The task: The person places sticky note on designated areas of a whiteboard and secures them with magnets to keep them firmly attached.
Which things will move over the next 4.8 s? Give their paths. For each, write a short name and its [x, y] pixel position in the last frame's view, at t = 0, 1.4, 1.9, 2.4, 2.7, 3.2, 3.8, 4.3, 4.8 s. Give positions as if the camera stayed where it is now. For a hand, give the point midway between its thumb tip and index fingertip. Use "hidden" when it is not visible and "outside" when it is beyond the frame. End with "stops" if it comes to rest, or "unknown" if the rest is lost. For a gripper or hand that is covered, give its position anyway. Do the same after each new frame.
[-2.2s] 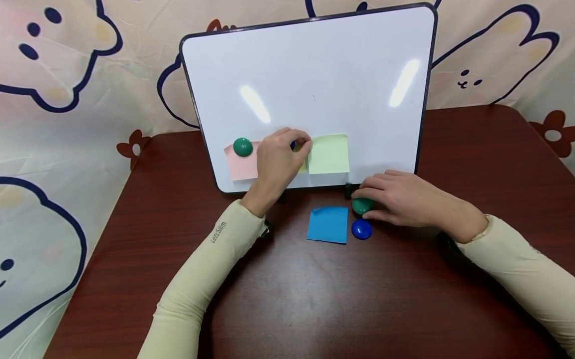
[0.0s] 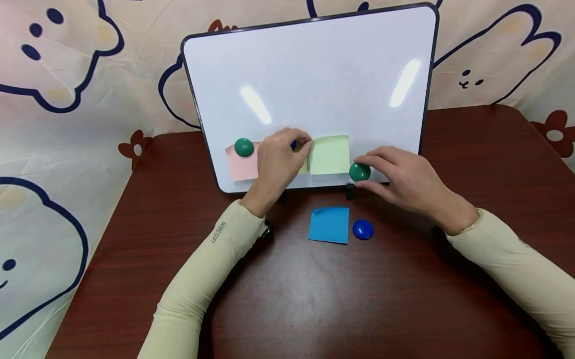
green round magnet: [359, 172] [345, 155] [339, 153] [334, 148] [333, 146] [332, 143] stops
right hand: [352, 174] [337, 159] [331, 155] [326, 152] [324, 150] [323, 146] [321, 145] [320, 143] [323, 148]

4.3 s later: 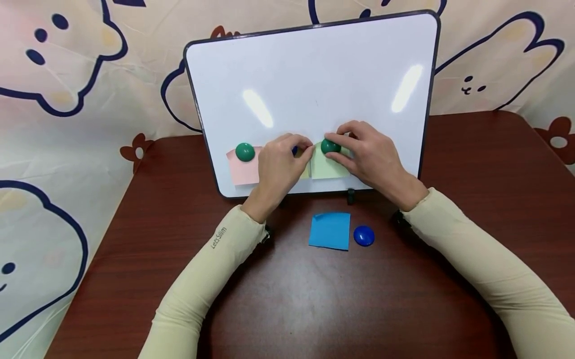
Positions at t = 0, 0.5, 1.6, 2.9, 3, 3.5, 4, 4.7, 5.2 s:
blue sticky note: [330, 230] [330, 230] [330, 230] [330, 230] [330, 230] [331, 231] [327, 233] [327, 218] [327, 206]
left hand: [307, 146] [305, 146] [302, 191] [316, 220] [315, 221] [315, 217] [311, 212] [308, 200] [305, 192]
right hand: [322, 148] [325, 153] [342, 206] [357, 239] [356, 240] [357, 240] [358, 232] stops

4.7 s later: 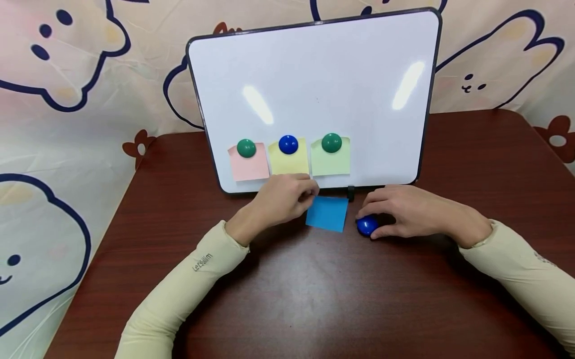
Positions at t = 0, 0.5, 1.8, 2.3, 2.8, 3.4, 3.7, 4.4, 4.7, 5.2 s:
blue sticky note: [327, 213] [328, 201] [332, 184] [344, 175] [349, 172] [363, 167] [365, 164] [374, 158] [374, 158] [378, 156]
left hand: [308, 196] [306, 188] [310, 171] [320, 163] [326, 159] [339, 153] [343, 150] [352, 144] stops

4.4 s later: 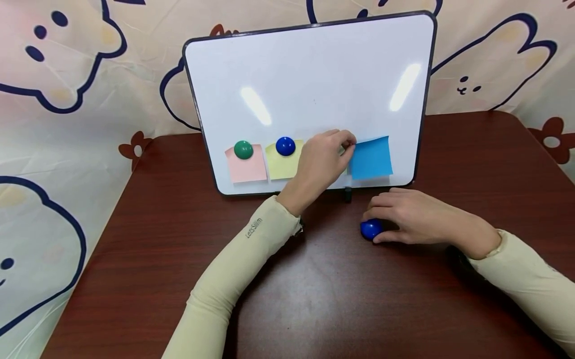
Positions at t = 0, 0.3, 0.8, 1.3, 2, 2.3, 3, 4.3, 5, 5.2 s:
blue round magnet: [370, 228] [370, 228] [371, 229] [370, 222] [369, 210] [370, 201] [373, 195] [388, 166] [383, 153] [383, 149]
right hand: [363, 231] [363, 232] [362, 233] [362, 224] [362, 213] [363, 205] [365, 199] [383, 169] [375, 154] [376, 153]

